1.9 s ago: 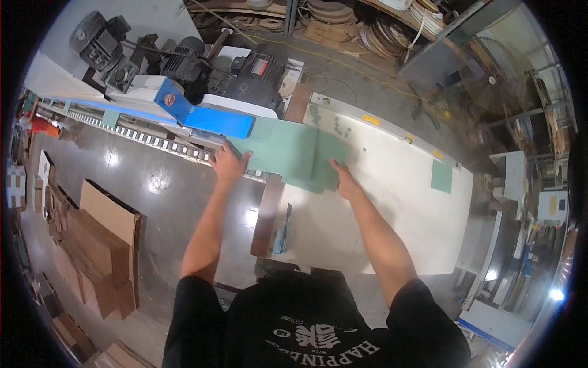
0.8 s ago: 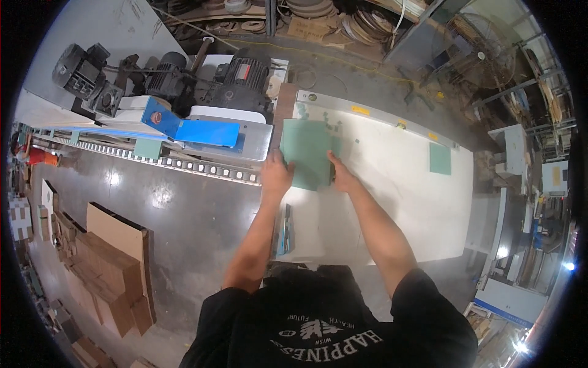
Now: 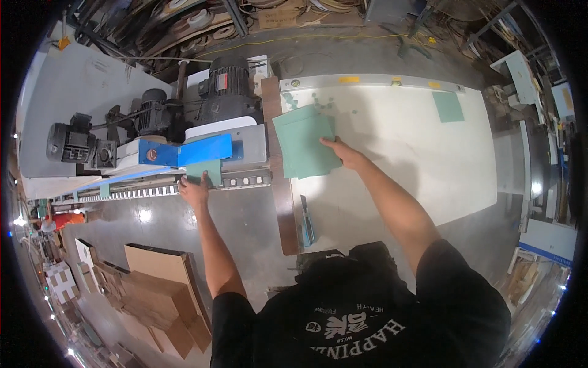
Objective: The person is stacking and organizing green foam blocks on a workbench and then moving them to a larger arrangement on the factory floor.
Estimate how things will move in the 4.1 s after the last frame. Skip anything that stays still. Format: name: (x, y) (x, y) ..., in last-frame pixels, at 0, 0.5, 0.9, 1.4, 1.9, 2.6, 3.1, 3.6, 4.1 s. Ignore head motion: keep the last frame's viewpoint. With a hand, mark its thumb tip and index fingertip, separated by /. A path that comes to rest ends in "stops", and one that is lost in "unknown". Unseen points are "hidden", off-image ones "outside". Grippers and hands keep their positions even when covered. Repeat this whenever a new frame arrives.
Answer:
stack of green panels: (306, 143) (308, 141) (317, 143) (311, 141) (306, 146) (351, 198) (368, 207) (367, 207) (367, 214)
green square panel: (204, 172) (250, 152) (285, 133) (300, 138) (320, 151) hidden hidden hidden hidden
left hand: (205, 172)/(180, 177) (225, 166)/(218, 171) (268, 157)/(269, 161) (309, 156)/(288, 153) (301, 157)/(283, 155) (350, 220)/(335, 185) (363, 225)/(342, 189) (356, 224)/(347, 192) (356, 227)/(352, 197)
right hand: (320, 138)/(325, 137) (322, 139)/(328, 138) (334, 127)/(327, 134) (327, 134)/(323, 135) (316, 148)/(323, 144) (369, 213)/(377, 182) (373, 224)/(394, 187) (380, 222)/(388, 186) (372, 234)/(376, 194)

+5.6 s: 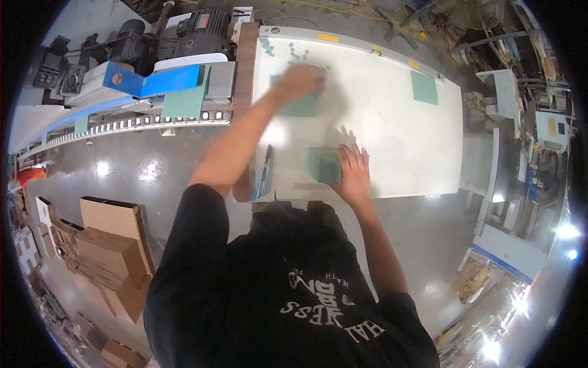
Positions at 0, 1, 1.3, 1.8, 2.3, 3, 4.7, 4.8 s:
stack of green panels: (325, 166) (330, 158) (336, 159) (334, 161) (328, 161) (337, 166) (326, 328) (325, 330)
green square panel: (296, 97) (342, 170) hidden hidden hidden hidden hidden hidden
left hand: (322, 90)/(321, 81) (324, 162)/(313, 130) (328, 163)/(310, 133) (329, 176)/(309, 137) (313, 177)/(311, 137) (324, 172)/(318, 152) (334, 331)/(323, 323) (333, 333)/(323, 324)
right hand: (330, 180)/(338, 150) (337, 179)/(356, 142) (337, 180)/(365, 143) (338, 182)/(359, 146) (341, 175)/(352, 148) (357, 176)/(359, 149) (325, 332)/(315, 319) (324, 334)/(314, 320)

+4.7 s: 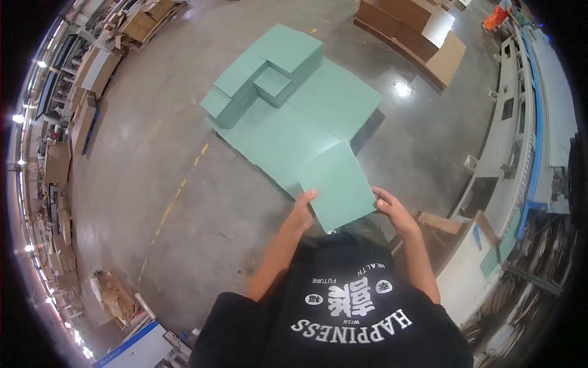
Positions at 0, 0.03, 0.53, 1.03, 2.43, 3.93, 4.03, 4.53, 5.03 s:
stack of green panels: (336, 187) (332, 183) (287, 147) (271, 115) (277, 85) hidden hidden hidden hidden
green square panel: hidden hidden hidden hidden hidden (275, 77) (275, 77) (278, 83) (222, 110)
left hand: (316, 190)/(325, 181) (310, 187)/(321, 179) (265, 155)/(274, 153) (258, 122)/(264, 124) (275, 85)/(271, 95) (218, 112)/(212, 117) (233, 102)/(228, 107) (276, 93)/(275, 100) (217, 126)/(217, 125)
right hand: (378, 199)/(370, 188) (374, 195)/(366, 186) (361, 138)/(351, 141) (392, 150)/(393, 153) (297, 312)/(303, 308) (324, 270)/(330, 269) (321, 265)/(328, 265) (307, 257)/(316, 256) (307, 261)/(317, 260)

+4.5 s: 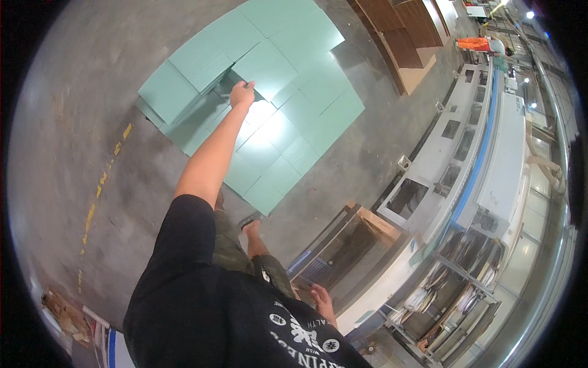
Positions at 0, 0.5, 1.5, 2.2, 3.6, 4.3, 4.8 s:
green square panel: (264, 70) (178, 111) (172, 91) (169, 89) hidden hidden hidden
left hand: (253, 81)/(247, 86) (163, 129)/(159, 123) (163, 78)/(148, 74) (151, 88)/(141, 84) (341, 267)/(343, 261) (385, 249)/(383, 246) (400, 247)/(399, 244)
right hand: (312, 292)/(312, 285) (305, 289)/(307, 283) (301, 285)/(302, 279) (299, 280)/(300, 273) (290, 293)/(288, 289) (306, 286)/(303, 282) (361, 288)/(358, 286)

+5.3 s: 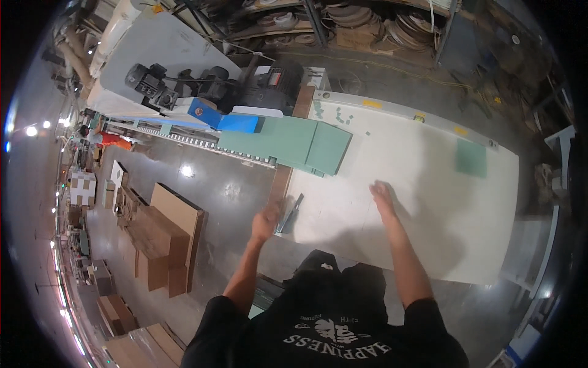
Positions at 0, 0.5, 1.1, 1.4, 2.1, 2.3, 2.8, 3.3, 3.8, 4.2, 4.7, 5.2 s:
stack of green panels: (294, 143) (294, 143) (294, 143) (294, 143) (301, 144) (301, 144) (319, 148) (328, 153) (360, 214) (351, 252) (369, 247) (379, 240)
green square panel: hidden (253, 145) (277, 146) (283, 142) hidden hidden hidden hidden hidden hidden hidden hidden
green square panel: hidden (342, 151) (350, 152) (360, 154) (354, 155) (342, 148) (327, 146) (334, 153) hidden hidden hidden hidden
left hand: (276, 212)/(275, 208) (237, 137)/(225, 139) (263, 146)/(253, 148) (262, 145)/(260, 149) (300, 156)/(287, 151) (302, 154)/(290, 151) (323, 163)/(303, 149) (329, 166)/(309, 154) (355, 230)/(336, 210) (348, 265)/(335, 253) (357, 263)/(345, 236) (370, 257)/(357, 223)
right hand: (371, 186)/(374, 183) (342, 148)/(347, 156) (347, 154)/(357, 154) (359, 156)/(365, 156) (355, 157)/(364, 152) (343, 151)/(351, 148) (329, 152)/(342, 152) (338, 160)/(349, 158) (368, 227)/(378, 218) (361, 257)/(367, 240) (378, 254)/(380, 232) (380, 252)/(400, 219)

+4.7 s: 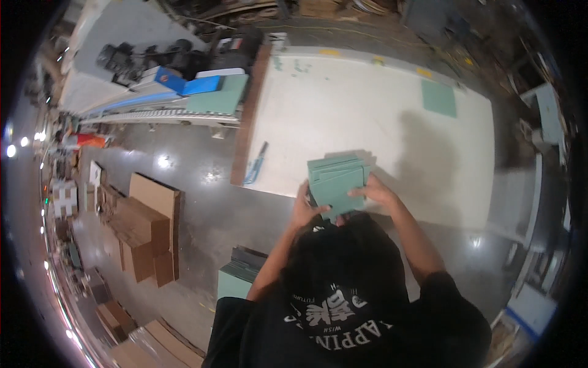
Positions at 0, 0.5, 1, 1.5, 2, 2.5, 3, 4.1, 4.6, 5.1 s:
stack of green panels: (337, 184) (355, 174) (352, 174) (348, 175) (338, 183) (242, 261) (200, 328) (170, 331) (192, 332) (220, 321)
left hand: (329, 206)/(312, 180) (341, 197)/(322, 162) (341, 196)/(319, 161) (334, 190)/(328, 166) (338, 204)/(326, 179) (287, 249)/(261, 232) (231, 301)/(225, 292) (219, 330)/(211, 314) (210, 308)/(213, 301) (231, 300)/(235, 294)
right hand: (350, 194)/(349, 172) (351, 191)/(367, 154) (357, 190)/(370, 155) (370, 188)/(371, 158) (372, 193)/(367, 166) (296, 222)/(271, 203) (216, 286)/(207, 274) (182, 312)/(188, 308) (196, 311)/(200, 305) (221, 306)/(225, 300)

